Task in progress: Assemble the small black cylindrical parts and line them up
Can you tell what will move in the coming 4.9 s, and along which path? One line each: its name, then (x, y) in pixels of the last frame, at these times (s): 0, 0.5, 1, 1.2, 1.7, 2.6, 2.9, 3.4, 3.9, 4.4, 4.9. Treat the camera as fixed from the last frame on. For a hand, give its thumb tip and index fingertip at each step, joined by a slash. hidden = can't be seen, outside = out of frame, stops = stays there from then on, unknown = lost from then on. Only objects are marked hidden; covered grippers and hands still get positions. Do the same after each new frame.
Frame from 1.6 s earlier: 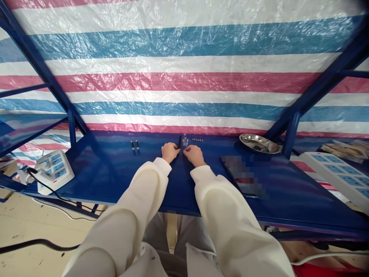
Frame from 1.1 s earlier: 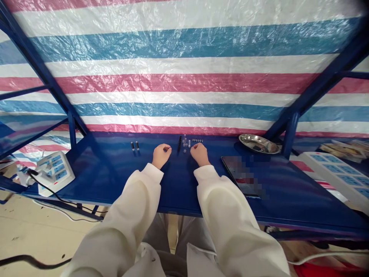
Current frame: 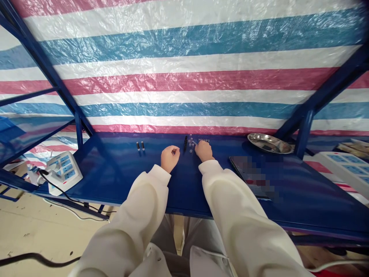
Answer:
small black cylinder with metal tip: (142, 145) (142, 145) (142, 145) (142, 145) (142, 145) hidden hidden (170, 147) (177, 150) (170, 147) (169, 145)
clear plastic cap: (143, 148) (143, 148) (143, 148) (143, 148) (143, 148) hidden hidden (174, 147) (182, 150) (179, 147) (178, 146)
left hand: (177, 151)/(180, 152) (177, 151)/(181, 152) (177, 151)/(181, 152) (177, 151)/(180, 152) (176, 150)/(179, 151) (147, 147)/(140, 140) (147, 146)/(142, 141) (170, 143)/(169, 144) (178, 146)/(178, 152) (173, 144)/(172, 146) (174, 145)/(171, 148)
right hand: (198, 146)/(198, 146) (196, 147)/(195, 147) (193, 149)/(192, 148) (192, 148)/(192, 147) (192, 149)/(191, 148) (192, 146)/(192, 149) (190, 148)/(189, 151) (184, 147)/(184, 150) (183, 147)/(184, 156) (182, 148)/(180, 150) (181, 149)/(180, 148)

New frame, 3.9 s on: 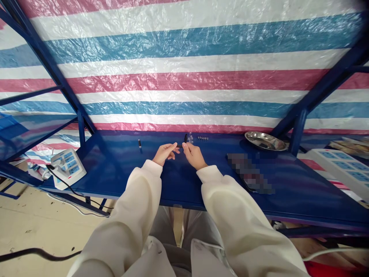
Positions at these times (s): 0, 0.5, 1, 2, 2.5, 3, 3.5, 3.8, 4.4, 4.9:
small black cylinder with metal tip: (177, 147) (171, 144) (170, 142) (167, 144) (169, 146) (177, 149) (183, 148) (183, 149) (185, 147) (185, 147)
small black cylinder with metal tip: (140, 143) (140, 143) (140, 143) (140, 143) (140, 143) (140, 143) (140, 143) (140, 143) (140, 143) (152, 141)
clear plastic cap: (182, 147) (179, 144) (178, 143) (190, 149) stops
left hand: (178, 143)/(178, 149) (173, 141)/(173, 143) (174, 142)/(172, 145) (171, 145)/(170, 145) (174, 147)/(172, 147) (182, 151)/(179, 153) (187, 150)/(184, 150) (185, 152)/(182, 149) (150, 139)/(133, 138) (151, 136)/(152, 138)
right hand: (183, 144)/(184, 153) (182, 145)/(180, 147) (181, 146)/(180, 145) (190, 151)/(191, 153) (190, 150)/(190, 150) (190, 150)/(191, 151) (190, 151)/(190, 152) (190, 151)/(190, 152) (188, 151)/(193, 155) (185, 148)/(191, 157)

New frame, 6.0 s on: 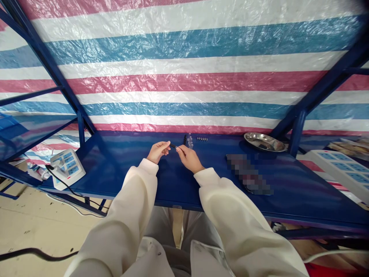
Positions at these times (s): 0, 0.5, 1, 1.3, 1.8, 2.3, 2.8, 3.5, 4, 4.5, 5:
small black cylinder with metal tip: (172, 146) (170, 146) (163, 145) (180, 152) (182, 152) (183, 152) (183, 151) stops
clear plastic cap: (176, 147) (174, 149) (179, 153) (191, 153) (190, 153) (190, 154) (190, 155) (189, 153) (189, 153) stops
left hand: (170, 142)/(169, 147) (168, 140)/(167, 144) (166, 141)/(163, 145) (183, 155)/(182, 154) (185, 155)/(183, 156) (180, 153)/(181, 145) (179, 155)/(185, 150) (182, 149)/(182, 149) (180, 148)/(180, 148) (182, 149)/(185, 145) (185, 151)/(186, 147)
right hand: (177, 149)/(176, 153) (176, 151)/(174, 150) (184, 159)/(184, 159) (191, 157)/(191, 157) (190, 156)/(191, 156) (189, 157)/(192, 156) (189, 157)/(191, 156) (190, 156)/(189, 157) (189, 156)/(189, 157) stops

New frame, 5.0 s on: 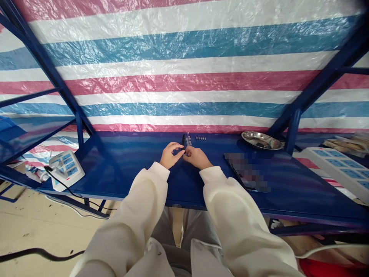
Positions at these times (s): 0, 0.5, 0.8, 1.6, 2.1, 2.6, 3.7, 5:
small black cylinder with metal tip: (180, 148) (177, 147) (178, 144) (145, 141) (139, 144) stops
clear plastic cap: (185, 152) (181, 150) (180, 149) hidden hidden hidden (139, 149) (139, 149)
left hand: (183, 151)/(184, 147) (181, 147)/(179, 145) (183, 149)/(180, 149) (147, 146)/(146, 145) (141, 149)/(141, 148) (140, 149)/(140, 149) (180, 151)/(181, 149) (176, 147)/(177, 147)
right hand: (185, 156)/(186, 155) (181, 153)/(183, 154) (181, 152)/(182, 153) (184, 149)/(179, 147) (186, 148)/(182, 146) (196, 147)/(194, 145) (188, 153)/(189, 152) (184, 155)/(184, 156)

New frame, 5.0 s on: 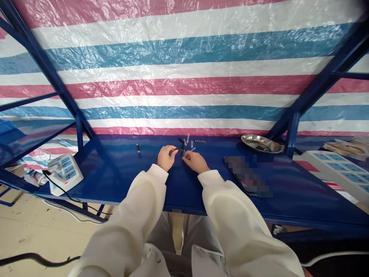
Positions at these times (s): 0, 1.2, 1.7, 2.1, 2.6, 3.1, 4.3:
small black cylinder with metal tip: (177, 150) (175, 154) (161, 147) (142, 147) stops
clear plastic cap: (184, 155) (181, 155) (163, 150) (142, 150) stops
left hand: (176, 150)/(176, 150) (178, 153)/(180, 153) (161, 145)/(160, 146) (138, 142)/(140, 144) (138, 143)/(140, 144) (138, 143)/(140, 144) (181, 154)/(184, 145)
right hand: (184, 159)/(184, 159) (182, 159)/(183, 160) (178, 160)/(177, 159) (179, 160)/(179, 161) (179, 160)/(179, 161) (193, 152)/(191, 152) (190, 157)/(190, 156)

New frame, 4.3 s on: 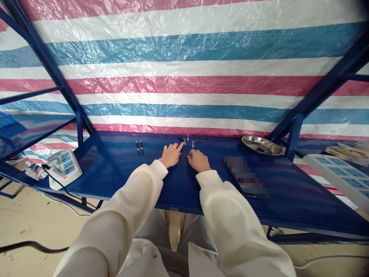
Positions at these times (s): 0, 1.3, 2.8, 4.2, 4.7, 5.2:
small black cylinder with metal tip: (182, 145) (169, 147) (172, 149) (145, 145) stops
clear plastic cap: (190, 155) (181, 147) (183, 149) (145, 148) stops
left hand: (180, 153)/(184, 144) (168, 147)/(168, 147) (175, 150)/(175, 149) (143, 140)/(144, 142) stops
right hand: (189, 156)/(189, 156) (187, 146)/(184, 147) (183, 149)/(181, 148) (182, 153)/(178, 152) (182, 153)/(178, 153) (194, 150)/(193, 146)

